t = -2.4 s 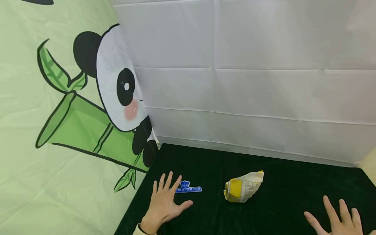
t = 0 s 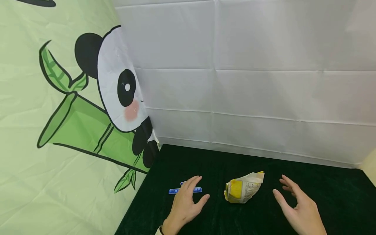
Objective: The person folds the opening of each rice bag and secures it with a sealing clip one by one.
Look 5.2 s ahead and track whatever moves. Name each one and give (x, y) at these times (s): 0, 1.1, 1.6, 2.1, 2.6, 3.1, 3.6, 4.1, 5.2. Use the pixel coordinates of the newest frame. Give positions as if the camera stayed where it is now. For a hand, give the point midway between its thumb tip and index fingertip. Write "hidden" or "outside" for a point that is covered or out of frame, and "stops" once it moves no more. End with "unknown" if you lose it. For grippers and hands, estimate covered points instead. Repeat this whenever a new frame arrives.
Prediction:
left hand: (200, 185) (217, 185) (223, 185) (228, 186) (227, 186) (226, 186) (227, 184) (227, 185) (229, 187)
right hand: (272, 181) (253, 177) (249, 176) (246, 177) (245, 181) (240, 180) (239, 181) stops

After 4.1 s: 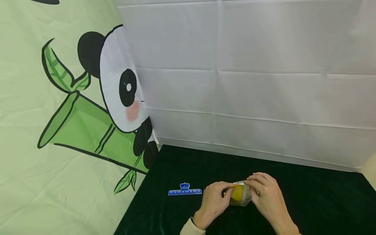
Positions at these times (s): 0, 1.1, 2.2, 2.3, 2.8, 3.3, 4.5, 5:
left hand: (229, 186) (231, 187) (233, 187) (232, 187) (238, 182) (241, 181) (235, 187) (233, 188)

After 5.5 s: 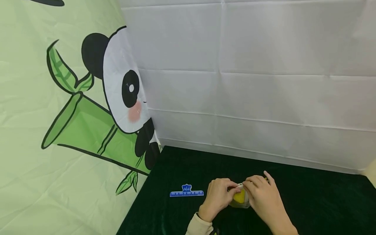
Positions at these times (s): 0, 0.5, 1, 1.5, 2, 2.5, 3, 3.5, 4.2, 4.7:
blue sealing clip: (187, 192) (187, 192) (187, 192) (187, 192) (187, 192) (187, 192) (187, 192) (187, 192) (187, 192) (199, 189)
left hand: (234, 187) (232, 189) (229, 188) (229, 189) (230, 189) (231, 188) (217, 191) (204, 188) (194, 181) (191, 181)

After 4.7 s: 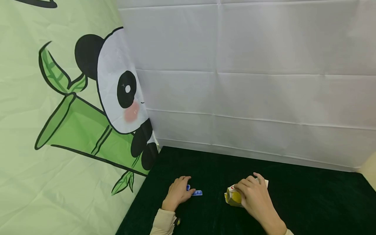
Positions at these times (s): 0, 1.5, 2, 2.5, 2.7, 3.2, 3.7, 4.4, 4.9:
yellow and white rice bag: (240, 195) (237, 200) stops
blue sealing clip: (190, 191) (180, 195) (181, 192) (187, 192) (189, 194) (193, 193) (197, 195) (198, 199) (203, 197)
left hand: (187, 183) (180, 191) (184, 188) (190, 188) (193, 189) (195, 189) (199, 190) (202, 194) (205, 193)

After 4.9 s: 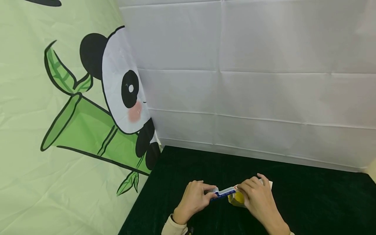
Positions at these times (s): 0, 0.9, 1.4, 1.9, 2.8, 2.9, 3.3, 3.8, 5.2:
yellow and white rice bag: (243, 196) (243, 195) (246, 194) (249, 192) stops
blue sealing clip: (222, 192) (224, 192) (225, 192) (224, 191) (226, 191) (227, 190) (230, 190) (232, 189) (239, 185)
left hand: (212, 190) (216, 191) (215, 192) (215, 191) (217, 189) (217, 188) (219, 187) (221, 186) (228, 182)
right hand: (233, 189) (234, 189) (236, 182) (247, 187) (245, 192) stops

